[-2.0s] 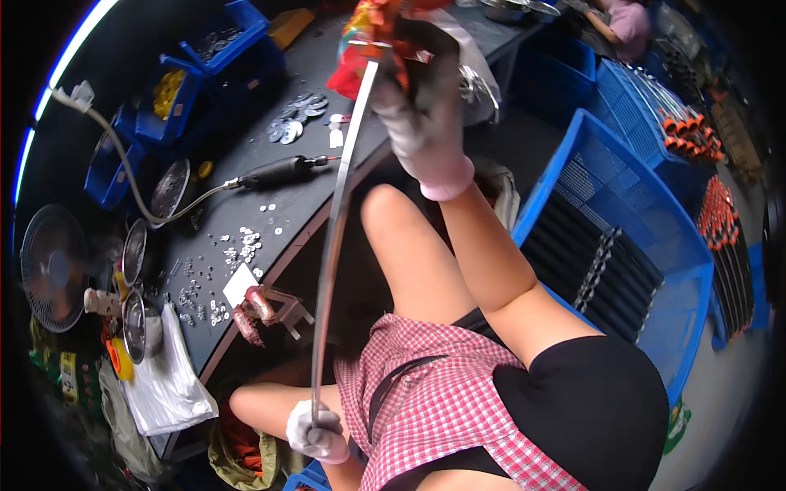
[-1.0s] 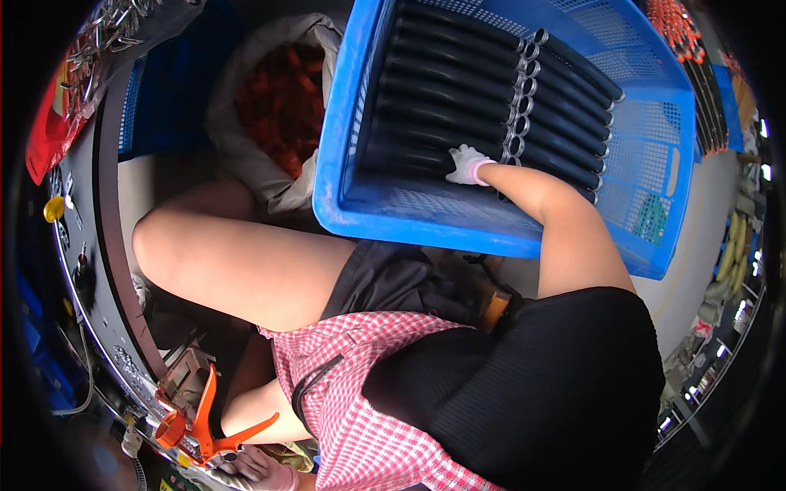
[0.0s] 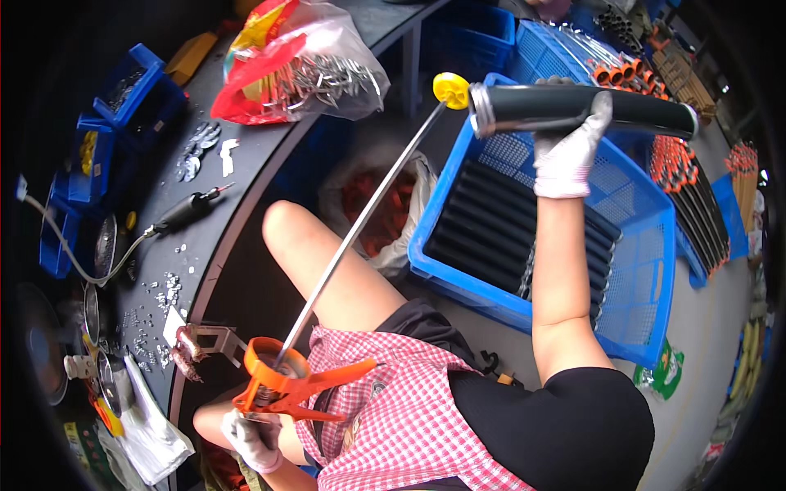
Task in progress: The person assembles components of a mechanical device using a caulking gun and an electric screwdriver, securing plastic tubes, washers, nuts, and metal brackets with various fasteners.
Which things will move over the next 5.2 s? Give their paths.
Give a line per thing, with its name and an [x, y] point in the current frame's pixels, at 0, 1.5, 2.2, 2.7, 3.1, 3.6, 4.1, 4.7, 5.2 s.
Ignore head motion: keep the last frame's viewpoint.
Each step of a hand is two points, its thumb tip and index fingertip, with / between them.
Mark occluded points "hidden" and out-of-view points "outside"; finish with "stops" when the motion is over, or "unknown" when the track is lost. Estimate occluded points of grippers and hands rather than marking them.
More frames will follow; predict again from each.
orange caulking gun handle with plunger rod: [280, 383] [253, 391] [275, 374] [261, 372] [283, 452] [264, 448] [243, 466] [236, 469] [237, 461]
dark metal barrel tube: [583, 108] [457, 100] [319, 249] [320, 218] [245, 281] [276, 298] [286, 342] [287, 355] [258, 341]
orange end cap: hidden hidden hidden hidden hidden [299, 162] [324, 248] [346, 262] [282, 249]
left hand: [238, 426]/[247, 420] [218, 414]/[221, 407] [308, 366]/[220, 277] [280, 352]/[228, 326] [270, 446]/[226, 435] [263, 430]/[226, 412] [246, 452]/[221, 423] [243, 455]/[225, 422] [243, 446]/[220, 415]
right hand: [609, 94]/[570, 81] [500, 90]/[438, 68] [310, 359]/[255, 291] [331, 217]/[337, 241] [398, 199]/[394, 190] [322, 140]/[291, 161] [368, 297]/[280, 224] [370, 302]/[307, 248] [283, 287]/[252, 201]

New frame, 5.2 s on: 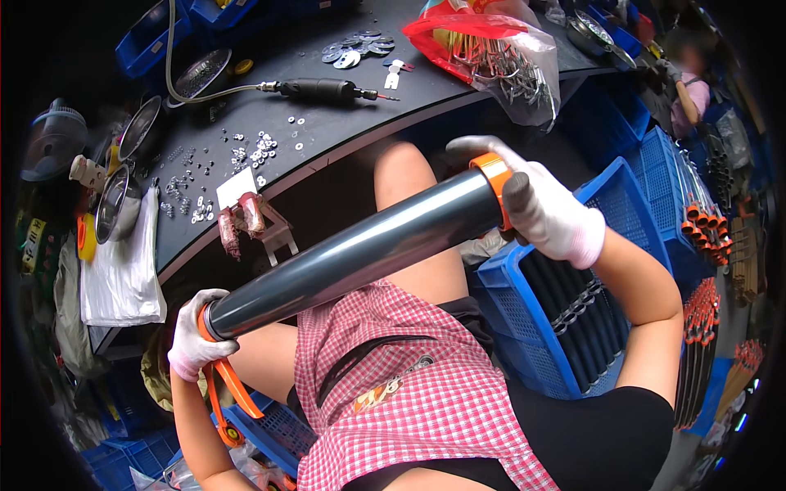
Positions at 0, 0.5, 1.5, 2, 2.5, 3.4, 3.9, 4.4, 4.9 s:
orange caulking gun handle with plunger rod: [216, 358] [201, 352] [183, 325] [215, 285] [140, 177] [126, 263] [115, 256] [95, 277] [86, 297]
dark metal barrel tube: [362, 254] [316, 265] [302, 301] [342, 276] [298, 191] [247, 268] [243, 263] [151, 205] [132, 237]
orange end cap: [496, 190] [516, 166] [485, 286] [462, 284] [439, 281] [408, 304] [391, 316] [339, 294] [290, 270]
clear plastic bag: [123, 273] [123, 273] [123, 273] [118, 275] [132, 279] [150, 269] [148, 254] [149, 271] [141, 276]
left hand: [234, 346]/[227, 302] [239, 345]/[231, 294] [212, 299]/[192, 271] [149, 274]/[142, 274] [149, 273]/[146, 271] [122, 250]/[119, 245] [131, 267]/[100, 244] [124, 278]/[102, 254] [110, 267]/[99, 233]
right hand: [510, 222]/[466, 132] [507, 200]/[479, 142] [422, 320]/[375, 286] [417, 322]/[381, 278] [355, 268]/[331, 220] [304, 323]/[275, 250] [286, 310]/[260, 238] [210, 171]/[153, 169] [186, 208]/[135, 207]

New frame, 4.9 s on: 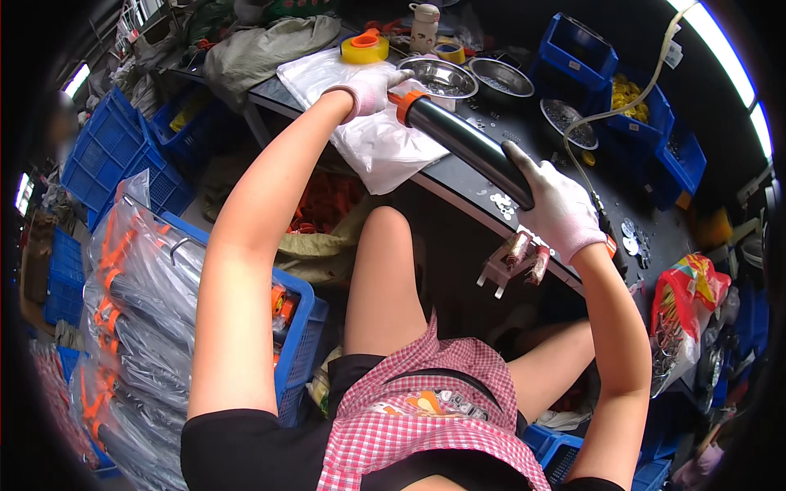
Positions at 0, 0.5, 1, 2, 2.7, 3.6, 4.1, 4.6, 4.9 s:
orange caulking gun handle with plunger rod: [404, 104] [372, 44] [301, 93] [339, 150] [99, 244] [115, 249] stops
dark metal barrel tube: [479, 151] [433, 135] [352, 280] [373, 313] [183, 366] [179, 319] stops
orange end cap: [499, 312] [495, 263] [398, 402] hidden [301, 447] [248, 362] stops
clear plastic bag: [381, 137] [367, 114] [325, 152] [370, 203] [161, 307] [177, 292] stops
orange caulking gun handle: hidden hidden hidden hidden hidden hidden [295, 199] [337, 203] [443, 293]
left hand: [387, 102]/[411, 76] [420, 82]/[433, 77] [299, 257]/[355, 207] [393, 388]/[410, 370] [193, 391]/[166, 371] [185, 338]/[164, 325] [322, 207]/[316, 198] [301, 214]/[308, 208] [399, 282]/[409, 274]
right hand: [532, 210]/[510, 149] [451, 189]/[460, 127] [380, 351]/[428, 282] [421, 337]/[405, 263] [315, 439]/[272, 403] [355, 355]/[343, 344] [378, 343]/[366, 336] [442, 269]/[435, 245] [456, 305]/[452, 281]

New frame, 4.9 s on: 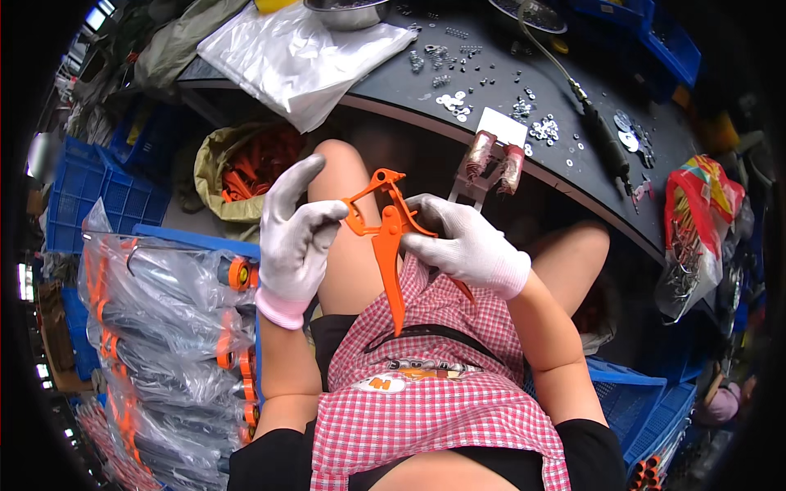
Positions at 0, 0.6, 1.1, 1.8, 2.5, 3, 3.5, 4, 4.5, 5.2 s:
orange caulking gun handle: [389, 227] [335, 185] [329, 178] [340, 187] [393, 61] [375, 65] [375, 64] [376, 62] [377, 63] [334, 108]
small coil spring: hidden hidden hidden hidden hidden hidden hidden hidden [441, 72] [460, 50]
left hand: [330, 225]/[336, 213] [337, 193]/[325, 168] [330, 189]/[323, 166] [342, 195]/[331, 170] [433, 86]/[427, 73] [418, 73]/[411, 65] [417, 71]/[411, 64] [429, 83]/[423, 63] [423, 81]/[418, 74] [347, 116]/[327, 111]
right hand: [410, 238]/[404, 209] [455, 80]/[455, 76] [477, 33]/[478, 28] [456, 78]/[456, 67] [442, 80]/[441, 74] [435, 87]/[441, 77] [446, 78]/[447, 70] [443, 78]/[446, 73] [445, 83]/[447, 71] [453, 62]/[465, 57]

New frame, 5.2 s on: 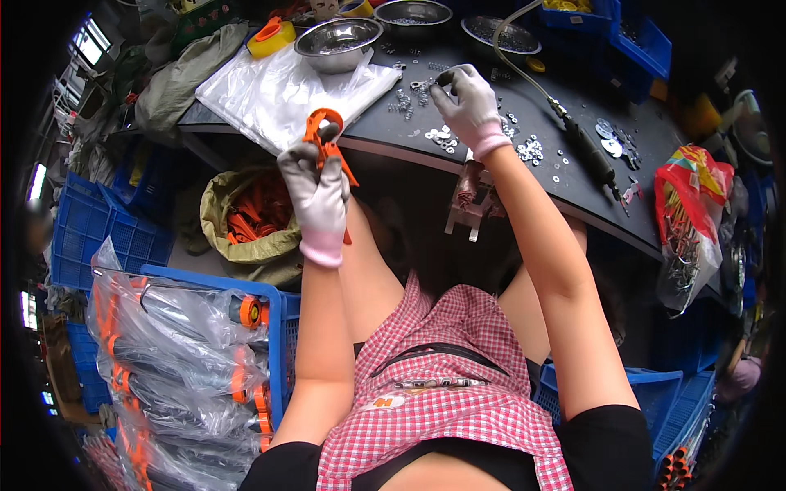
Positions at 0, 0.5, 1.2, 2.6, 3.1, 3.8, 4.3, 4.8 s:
orange caulking gun handle: [328, 150] [460, 243] [473, 245] [511, 180] [480, 176] [481, 199] [484, 215] [492, 228]
small coil spring: [437, 83] [479, 269] [476, 264] [511, 212] [487, 211] hidden hidden hidden
flat metal release plate: [626, 195] [626, 195] [626, 195] [629, 184] [503, 257] [473, 232] [485, 237] [495, 249]
left hand: [340, 156]/[322, 153] [450, 268]/[459, 246] [463, 277]/[471, 254] [506, 211]/[515, 200] [478, 212]/[483, 191] [465, 218]/[484, 208] [490, 253]/[491, 223] [497, 271]/[498, 236]
right hand: [432, 95]/[442, 89] [483, 275]/[481, 273] [475, 276]/[478, 271] [622, 200]/[621, 206] [515, 242]/[505, 257] [486, 228]/[473, 235] [482, 249]/[506, 198] [489, 248]/[513, 210]

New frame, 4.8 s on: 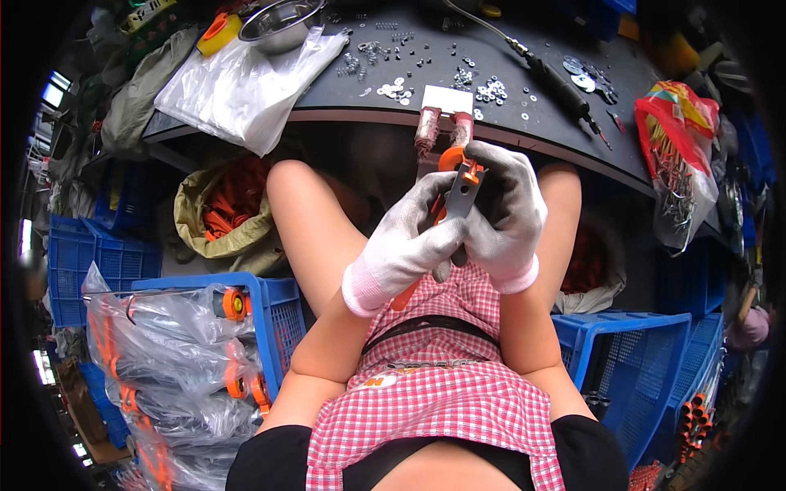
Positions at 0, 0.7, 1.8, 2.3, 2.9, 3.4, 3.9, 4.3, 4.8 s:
orange caulking gun handle: [454, 174] [335, 183] [307, 190] [303, 160] [429, 139] [401, 195] [405, 193] [426, 195] [421, 215]
flat metal release plate: [462, 196] [321, 180] [293, 194] [300, 163] [477, 192] [419, 221] [432, 213] [455, 217] [446, 236]
small metal drive plate: hidden hidden [374, 31] [347, 40] [480, 137] hidden hidden hidden hidden
hooked steel rod: hidden hidden hidden hidden hidden hidden hidden [661, 166] [647, 215]
left hand: [465, 219]/[465, 183] [349, 220]/[336, 179] [320, 225]/[297, 194] [333, 193]/[291, 148] [447, 200]/[481, 141] [401, 229]/[408, 180] [414, 224]/[410, 179] [433, 231]/[430, 184] [428, 243]/[424, 201]
right hand: [456, 196]/[474, 151] [371, 37]/[376, 34] [375, 44]/[374, 32] [347, 35]/[337, 31] [493, 178]/[485, 152] [607, 201]/[601, 190] [651, 172]/[652, 173] [652, 164]/[661, 163] [613, 249]/[611, 253]

